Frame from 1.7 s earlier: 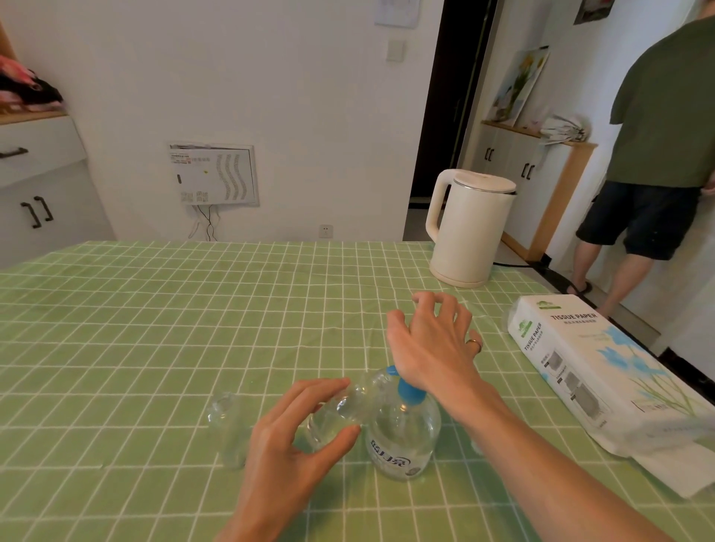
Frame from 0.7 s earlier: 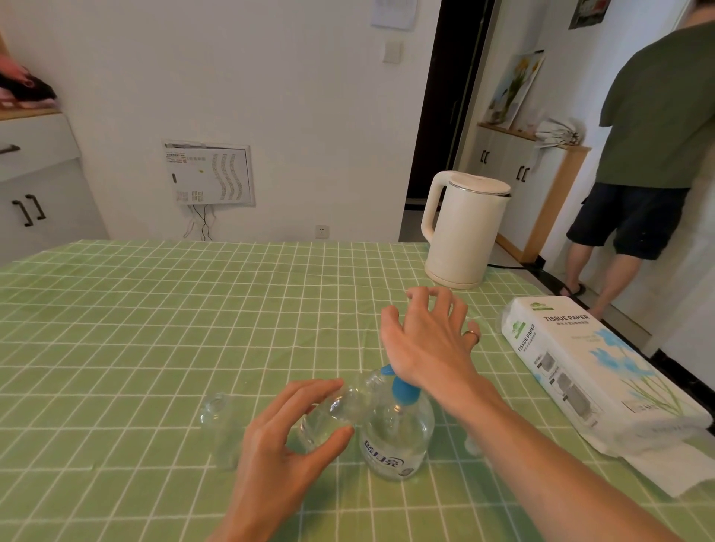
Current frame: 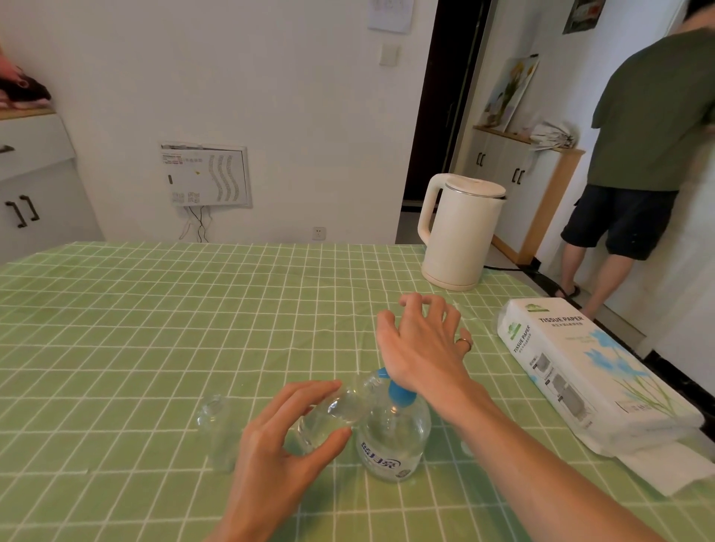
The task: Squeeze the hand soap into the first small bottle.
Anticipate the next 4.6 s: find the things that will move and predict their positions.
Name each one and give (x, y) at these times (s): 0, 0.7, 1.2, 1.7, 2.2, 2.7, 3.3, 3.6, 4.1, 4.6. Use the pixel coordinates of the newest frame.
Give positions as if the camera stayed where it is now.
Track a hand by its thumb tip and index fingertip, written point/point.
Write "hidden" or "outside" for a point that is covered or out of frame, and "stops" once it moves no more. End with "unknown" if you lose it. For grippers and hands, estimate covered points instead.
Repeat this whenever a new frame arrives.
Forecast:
right hand: (388, 312)/(398, 303) (387, 317)/(396, 309) (389, 311)/(398, 304) (386, 313)/(396, 310) stops

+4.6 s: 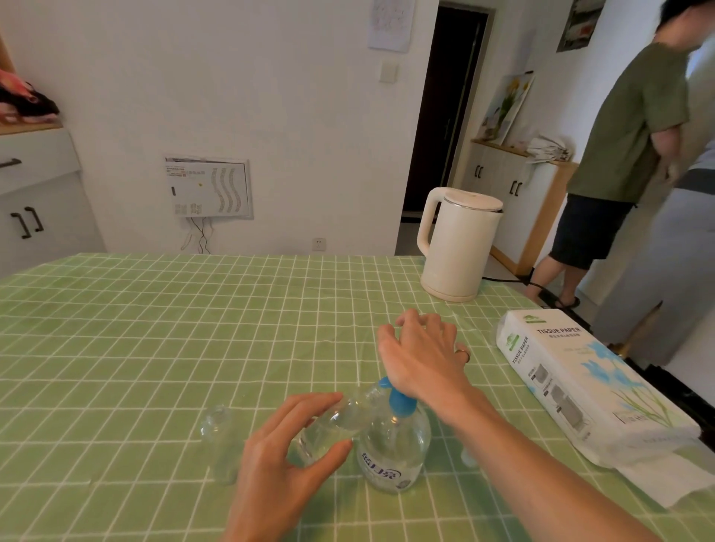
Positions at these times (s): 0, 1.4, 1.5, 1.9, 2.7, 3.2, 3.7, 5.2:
right hand: (386, 325)/(394, 327) (386, 332)/(387, 340) (385, 334)/(387, 343) (386, 328)/(389, 337) (388, 333)/(389, 341) stops

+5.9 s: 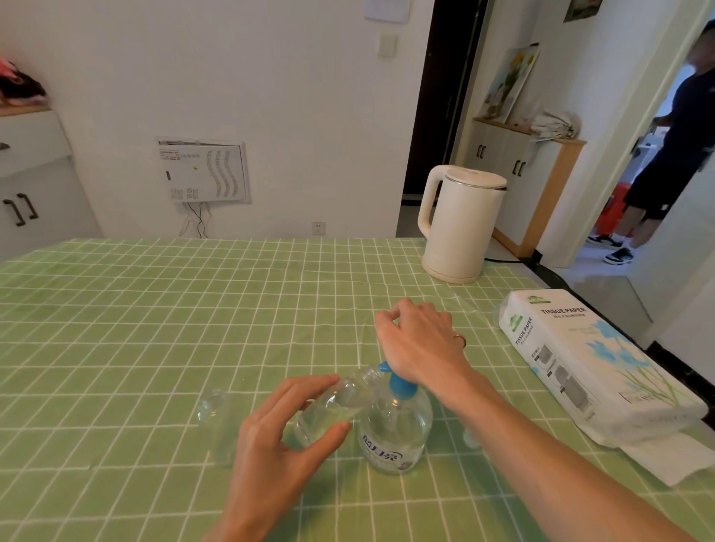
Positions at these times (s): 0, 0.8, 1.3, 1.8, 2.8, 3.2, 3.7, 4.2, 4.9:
right hand: (386, 312)/(388, 321) (385, 317)/(385, 329) (385, 319)/(386, 329) (388, 317)/(387, 330) (391, 314)/(395, 343) stops

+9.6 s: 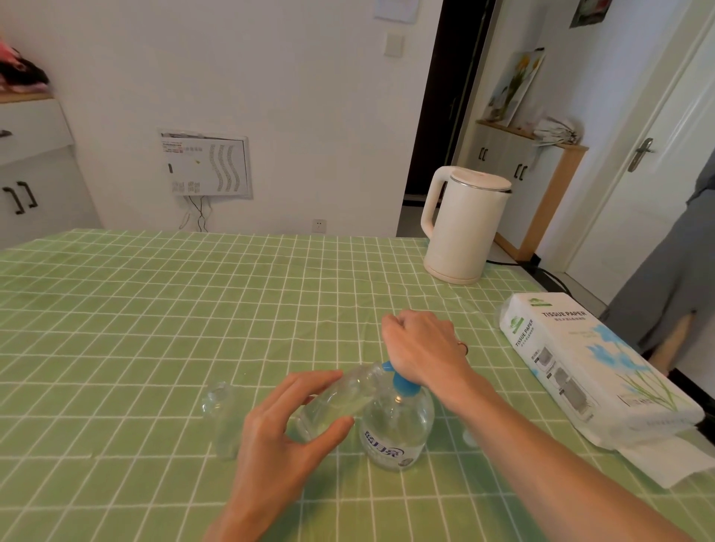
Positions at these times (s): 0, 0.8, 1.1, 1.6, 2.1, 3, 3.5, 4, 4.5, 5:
right hand: (394, 319)/(400, 346) (393, 314)/(400, 343) (392, 316)/(398, 344) (408, 313)/(373, 367) (413, 345)/(386, 399) (408, 353)/(381, 399) (411, 348)/(378, 397) (413, 344)/(381, 397) (410, 347)/(378, 395) (411, 350)/(379, 395)

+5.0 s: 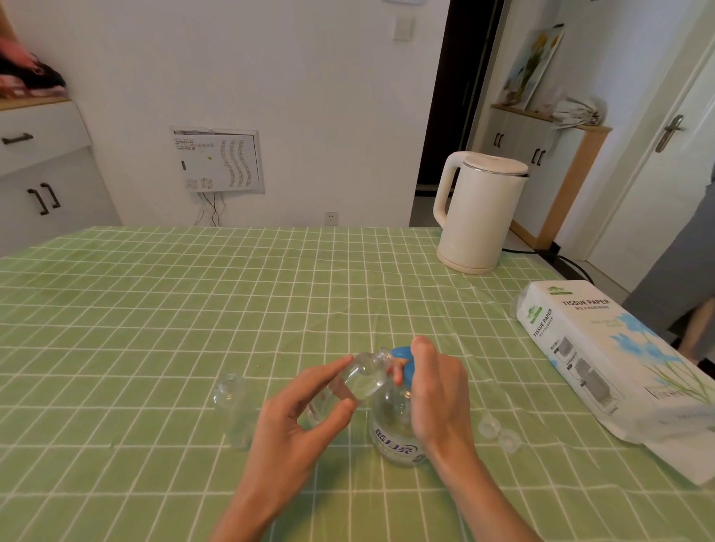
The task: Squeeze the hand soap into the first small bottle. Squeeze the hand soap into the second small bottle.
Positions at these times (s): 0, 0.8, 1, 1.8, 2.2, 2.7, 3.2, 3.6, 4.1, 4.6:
small clear plastic bottle: (347, 387) (348, 388) (349, 388) (349, 390) (351, 386) (332, 357) (325, 338) stops
small clear plastic bottle: (232, 411) (232, 411) (232, 411) (232, 411) (232, 411) (232, 411) (232, 411) (232, 411) (232, 411) (299, 372)
left hand: (356, 405)/(357, 355) (356, 406)/(358, 360) (356, 406)/(356, 358) (356, 407)/(356, 357) (355, 403)/(349, 353) (337, 370)/(328, 337) (333, 355)/(317, 320) (356, 464)/(350, 413) (256, 437)/(201, 391) (320, 390)/(305, 353)

